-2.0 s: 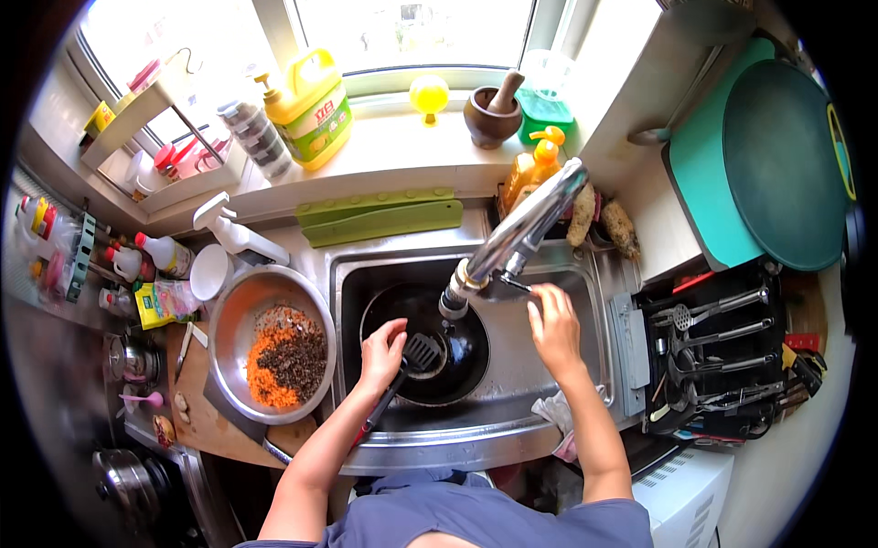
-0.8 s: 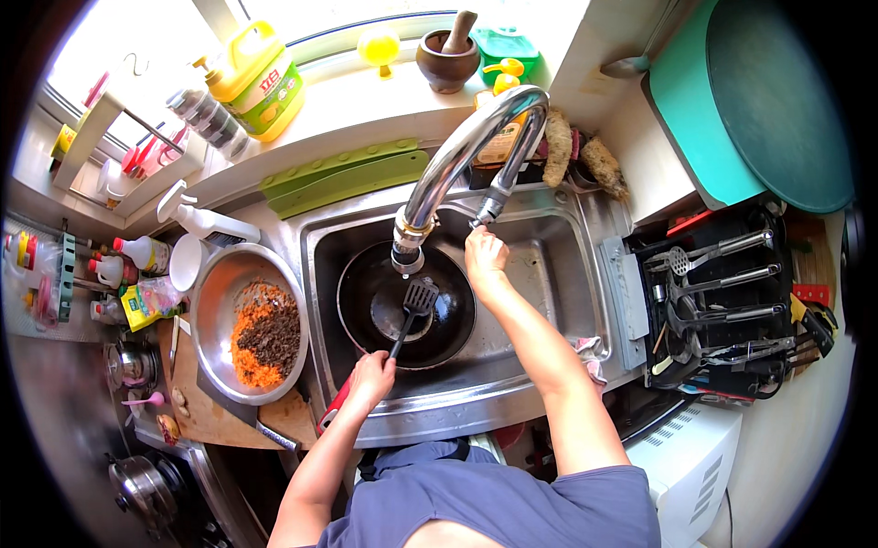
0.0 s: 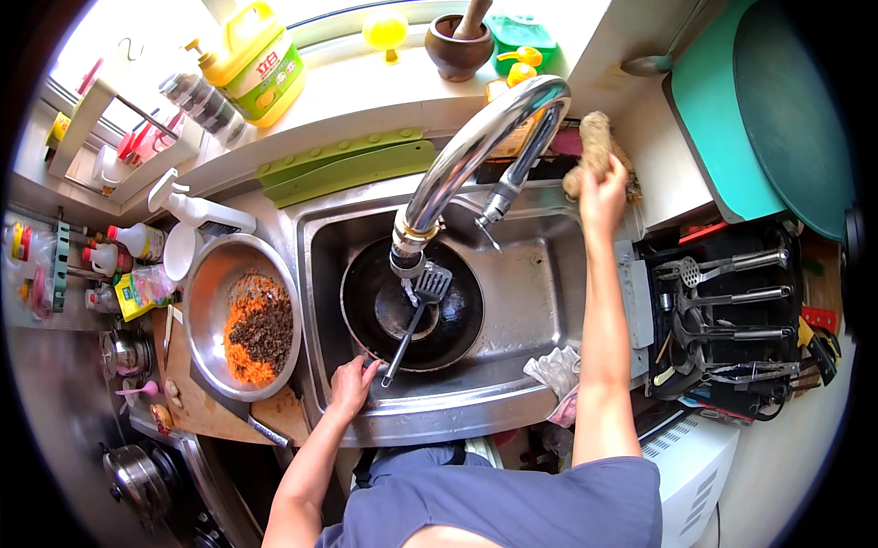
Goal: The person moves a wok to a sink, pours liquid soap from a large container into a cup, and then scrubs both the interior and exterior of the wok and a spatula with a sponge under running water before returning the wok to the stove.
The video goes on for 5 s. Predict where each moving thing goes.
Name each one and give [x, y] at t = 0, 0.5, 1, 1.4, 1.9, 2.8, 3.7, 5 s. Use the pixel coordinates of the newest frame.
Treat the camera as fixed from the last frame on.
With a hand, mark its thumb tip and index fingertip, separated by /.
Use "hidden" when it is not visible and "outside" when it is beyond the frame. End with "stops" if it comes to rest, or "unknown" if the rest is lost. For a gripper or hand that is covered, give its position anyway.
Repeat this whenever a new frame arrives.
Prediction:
slotted metal spatula: [417, 316] [417, 316] [387, 311] [392, 310] [384, 296] [393, 296] [366, 320] [389, 310]
beige loofah sponge: [594, 151] [468, 298] [452, 297] [440, 309] [414, 308] hidden [387, 341] [429, 324]
left hand: [381, 362]/[366, 370] [420, 372]/[405, 339] [378, 372]/[382, 345] [389, 368]/[392, 343] [381, 363]/[386, 339] [383, 365]/[383, 343] [365, 356]/[383, 360] [373, 379]/[389, 389]
right hand: [590, 173]/[611, 160] [484, 312]/[486, 301] [457, 294]/[446, 274] [439, 286]/[432, 278] [427, 308]/[414, 300] [449, 282]/[444, 269] [404, 342]/[385, 333] [422, 275]/[421, 273]

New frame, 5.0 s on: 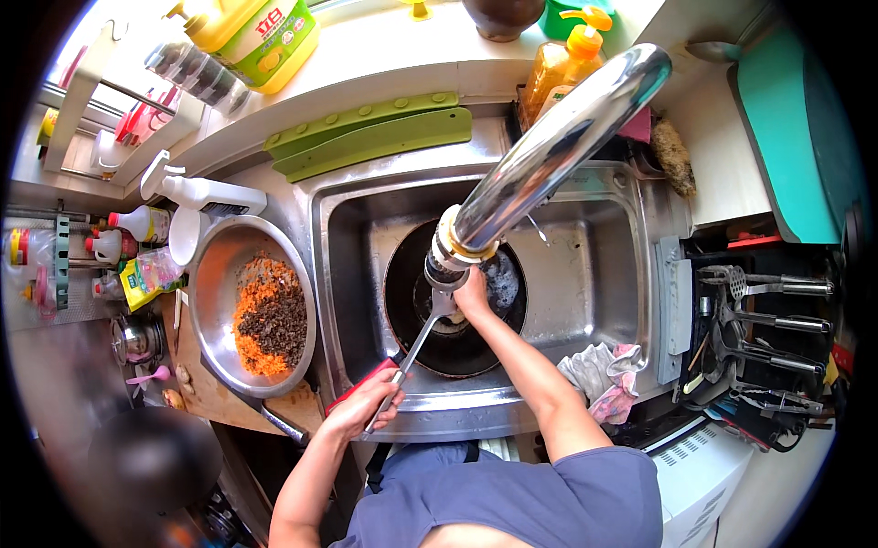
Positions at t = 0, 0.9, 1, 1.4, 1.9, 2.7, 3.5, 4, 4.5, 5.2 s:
slotted metal spatula: [424, 333] [416, 316] [426, 326] [462, 359] [627, 326] [649, 350] [648, 239] [655, 230] [640, 235] [640, 235]
beige loofah sponge: [457, 310] [398, 317] [430, 277] [513, 288] [513, 288] [513, 288] [513, 288] [513, 288] [465, 288] [398, 289]
left hand: [395, 375]/[412, 385] [404, 338]/[414, 355] [412, 347]/[424, 363] [458, 363]/[468, 376] [449, 368]/[440, 371] [408, 357]/[406, 345] [402, 364]/[401, 354] [402, 367]/[385, 354] [411, 366]/[392, 365] [411, 365]/[393, 366]
right hand: [452, 257]/[451, 254] [424, 330]/[407, 321] [449, 289]/[438, 276] [463, 327]/[453, 306] [609, 313]/[610, 308] [634, 354]/[629, 337] [627, 229]/[616, 228] [633, 222]/[631, 225] [459, 262]/[462, 248] [394, 294]/[396, 276]

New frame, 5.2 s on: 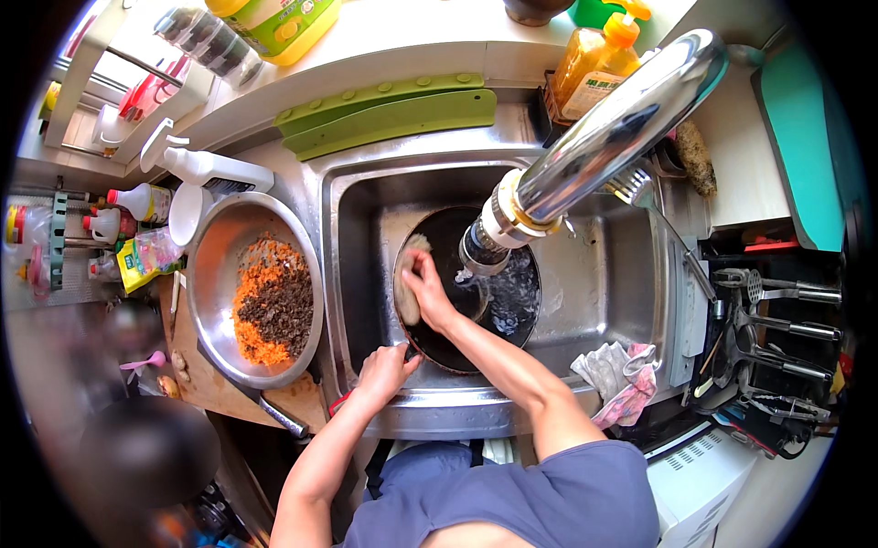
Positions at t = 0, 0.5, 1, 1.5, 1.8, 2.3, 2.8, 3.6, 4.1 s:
beige loofah sponge: [409, 278] [418, 310] [427, 338] [451, 345] [438, 327] [414, 295] [478, 258] [472, 301] [506, 299]
right hand: [405, 284]/[407, 265] [520, 261]/[511, 250] [425, 340]/[418, 324] [468, 352]/[455, 343] [513, 255]/[506, 248] [404, 297]/[405, 277] [482, 275]/[478, 261] [479, 299]/[472, 290] [500, 265]/[501, 252]

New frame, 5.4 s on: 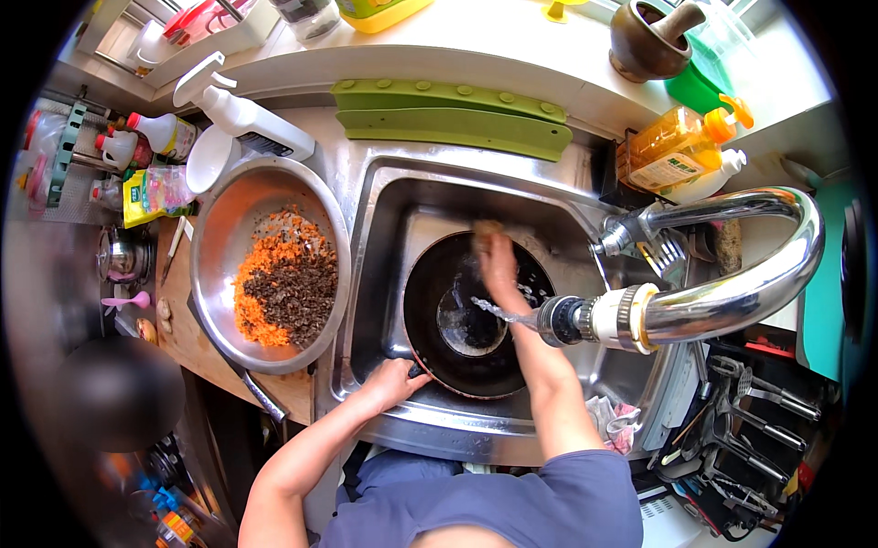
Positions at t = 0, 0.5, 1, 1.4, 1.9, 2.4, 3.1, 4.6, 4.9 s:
beige loofah sponge: [487, 240] [420, 281] [440, 265] [485, 348] [452, 312] [432, 305] [518, 299] hidden [438, 320]
right hand: [484, 252]/[490, 236] [427, 297]/[423, 281] [459, 273]/[451, 263] [492, 365]/[491, 346] [463, 331]/[457, 317] [452, 318]/[442, 308] [524, 314]/[522, 301] [488, 276]/[486, 263] [459, 335]/[453, 323]

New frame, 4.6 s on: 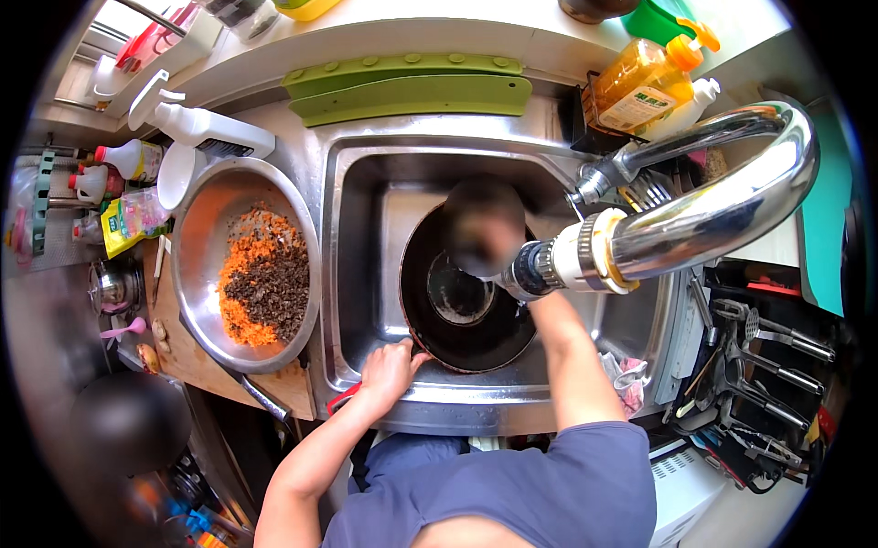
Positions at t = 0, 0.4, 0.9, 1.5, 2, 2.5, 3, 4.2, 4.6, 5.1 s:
black wok with red handle: [469, 285] [472, 284] [472, 284] [473, 284] [476, 279] [480, 314] [456, 297] [495, 307] [488, 297] [504, 312]
beige loofah sponge: hidden [427, 295] [424, 275] [426, 310] [565, 271] [570, 258] [565, 250] [474, 247] [397, 311] [426, 251]
chrome faucet lever: [575, 208] [575, 208] [575, 208] [575, 208] [575, 208] [570, 204] [568, 200] [583, 224] stops
left hand: [430, 357]/[406, 354] [429, 356]/[407, 356] [430, 356]/[406, 355] [430, 356]/[411, 352] [440, 346]/[428, 357] [435, 360]/[418, 375] [430, 389]/[413, 389] [438, 411]/[421, 406] [433, 404]/[420, 400] [439, 412]/[425, 408]
right hand: [472, 244]/[467, 231] [450, 308]/[442, 296] [453, 283]/[441, 276] [431, 339]/[431, 326] [577, 262]/[577, 249] [567, 219]/[584, 231] [560, 213]/[580, 222] [475, 240]/[472, 223] [417, 312]/[406, 305] [442, 266]/[424, 255]

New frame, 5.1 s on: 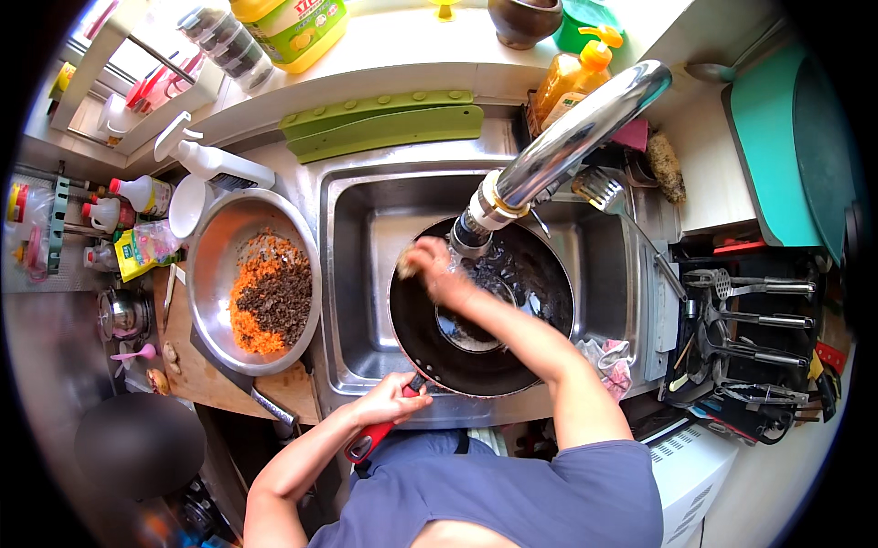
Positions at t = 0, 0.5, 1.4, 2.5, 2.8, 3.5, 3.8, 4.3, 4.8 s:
black wok with red handle: [481, 306] [467, 296] [445, 287] [439, 277] [427, 278] [397, 268] [396, 270] [386, 259] [370, 264]
beige loofah sponge: [410, 263] [431, 268] [455, 326] [478, 327] [521, 239] [530, 312] [525, 297] [528, 305] [506, 341]
left hand: [433, 402]/[420, 399] [430, 393]/[416, 395] [416, 387]/[405, 385] [416, 380]/[407, 382] [405, 382]/[391, 382] [373, 377]/[361, 373] [371, 384]/[359, 379] [348, 389]/[341, 385] [335, 402]/[324, 396]
right hand: [425, 275]/[409, 266] [456, 292]/[439, 277] [469, 337]/[454, 324] [485, 325]/[473, 323] [525, 226]/[539, 214] [530, 314]/[529, 298] [523, 277]/[526, 288] [540, 250]/[529, 283] [509, 345]/[498, 334]

